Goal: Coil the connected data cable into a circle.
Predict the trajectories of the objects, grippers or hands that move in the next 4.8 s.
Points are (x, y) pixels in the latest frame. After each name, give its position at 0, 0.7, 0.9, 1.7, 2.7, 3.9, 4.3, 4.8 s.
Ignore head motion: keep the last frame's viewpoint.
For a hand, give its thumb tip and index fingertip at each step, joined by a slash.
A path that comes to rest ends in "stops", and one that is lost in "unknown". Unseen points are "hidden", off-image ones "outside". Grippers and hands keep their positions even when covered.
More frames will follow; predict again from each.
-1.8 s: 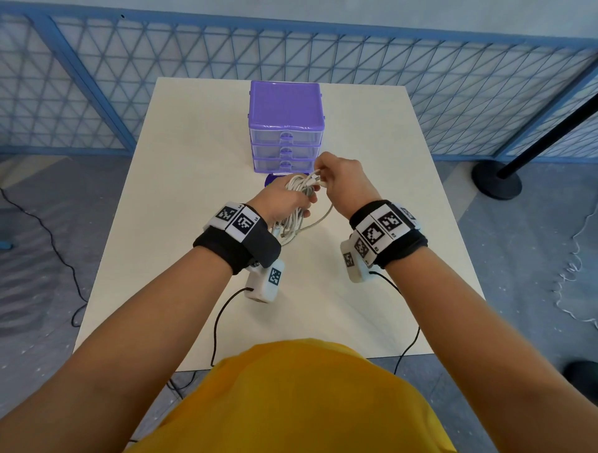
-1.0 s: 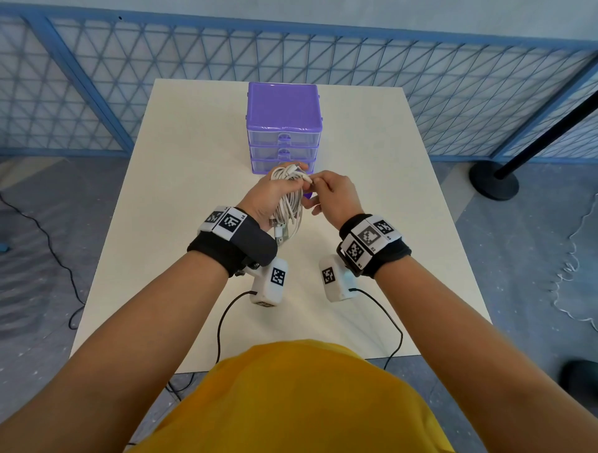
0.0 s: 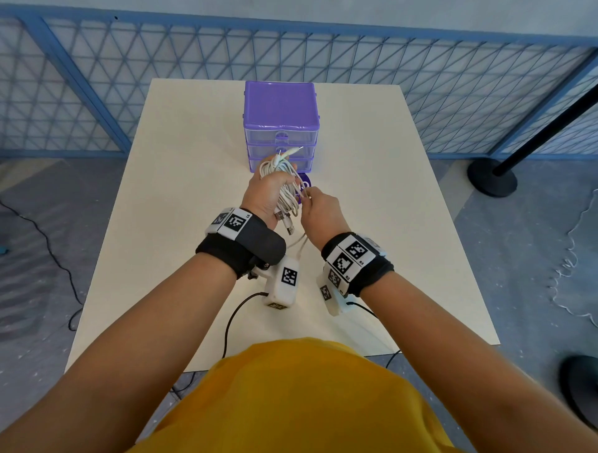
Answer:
white data cable: (285, 187) (269, 188) (262, 186) (282, 225) (291, 205) (281, 198) (289, 198) (293, 202)
left hand: (290, 179)/(290, 163) (269, 169)/(265, 163) (260, 163)/(258, 164) (300, 234)/(307, 222) (295, 207)/(311, 176) (281, 192)/(283, 170) (289, 198)/(293, 168) (294, 204)/(306, 174)
right hand: (307, 197)/(302, 201) (300, 211)/(290, 219) (296, 212)/(288, 219) (295, 199)/(300, 198) (307, 181)/(301, 188) (298, 192)/(288, 209) (282, 194)/(273, 196) (302, 164)/(273, 182)

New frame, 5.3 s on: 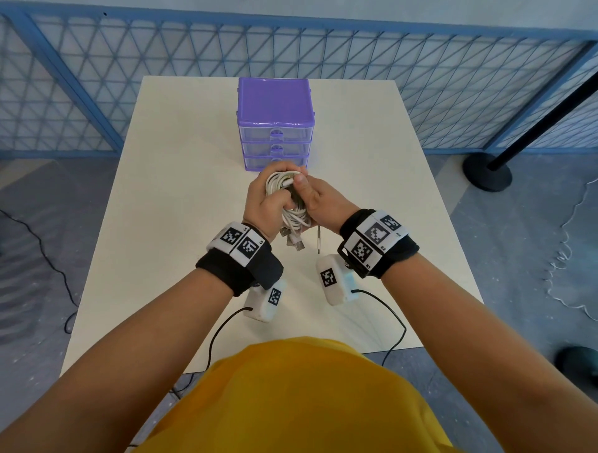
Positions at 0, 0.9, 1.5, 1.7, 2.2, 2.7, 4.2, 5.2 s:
white data cable: (291, 202) (300, 218) (289, 232) (290, 225) (290, 211) (292, 205) (285, 204) (260, 175)
left hand: (288, 205)/(300, 175) (311, 229)/(316, 220) (282, 240)/(307, 235) (282, 236)/(308, 225) (285, 226)/(309, 209) (289, 215)/(308, 203) (295, 204)/(311, 206) (262, 184)/(276, 177)
right hand: (293, 171)/(278, 190) (296, 213)/(299, 201) (280, 226)/(286, 213) (283, 223)/(283, 205) (286, 206)/(284, 189) (297, 191)/(294, 184) (294, 186)/(285, 181) (290, 157)/(286, 149)

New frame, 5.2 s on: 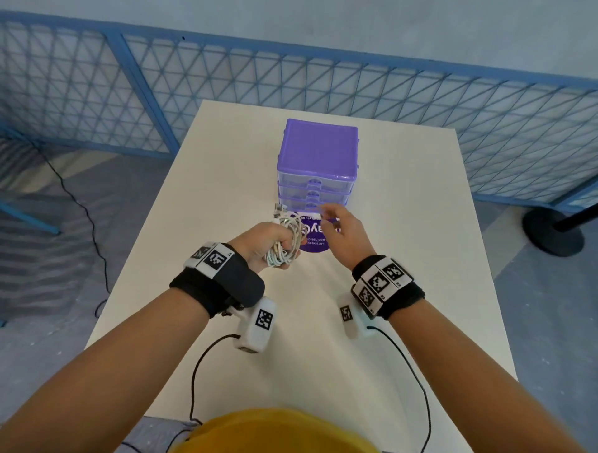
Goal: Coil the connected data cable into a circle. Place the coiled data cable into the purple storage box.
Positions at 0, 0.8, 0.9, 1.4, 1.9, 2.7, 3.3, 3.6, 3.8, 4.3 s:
white data cable: (287, 238) (275, 217) (275, 219) (280, 227) (288, 226) (317, 199) (323, 201) stops
clear plastic drawer: (315, 185) (312, 181) (313, 182) (312, 199) (314, 206) (312, 212) stops
left hand: (286, 249)/(304, 240) (277, 231)/(292, 221) (278, 231)/(292, 221) (283, 243)/(299, 232) (294, 241)/(305, 232) (313, 220)/(306, 193) (324, 218)/(312, 187) (337, 217)/(312, 182) (337, 220)/(309, 179) (331, 207)/(316, 182)
right hand: (323, 217)/(321, 207) (314, 184)/(309, 187) (315, 185)/(309, 188) (311, 231)/(307, 241) (337, 227)/(345, 212) (338, 180)/(345, 162) (323, 187)/(328, 173) (323, 200)/(320, 175) (326, 207)/(318, 183) (325, 200)/(320, 188)

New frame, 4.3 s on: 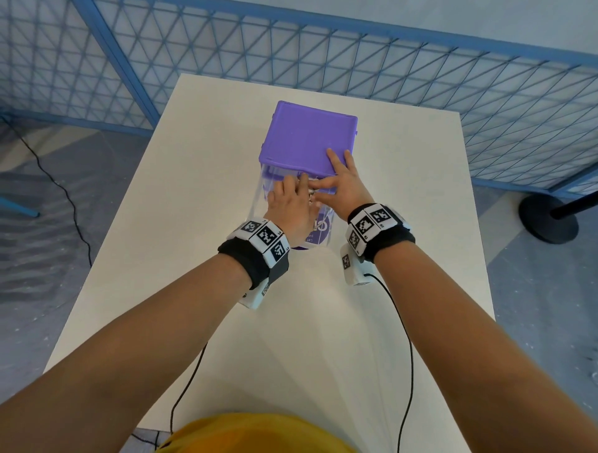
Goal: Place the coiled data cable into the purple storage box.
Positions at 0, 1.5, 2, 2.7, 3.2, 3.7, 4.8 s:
clear plastic drawer: (296, 209) (301, 202) (300, 200) (300, 200) (300, 200) (301, 197) (300, 182)
left hand: (318, 203)/(302, 174) (307, 193)/(310, 185) (298, 186)/(300, 185) (306, 202)/(299, 185) (296, 187)/(302, 179) (307, 208)/(302, 192) (304, 189)/(307, 204)
right hand: (311, 195)/(306, 180) (339, 180)/(326, 163) (339, 182)/(325, 164) (340, 180)/(325, 165) (340, 180)/(326, 163) stops

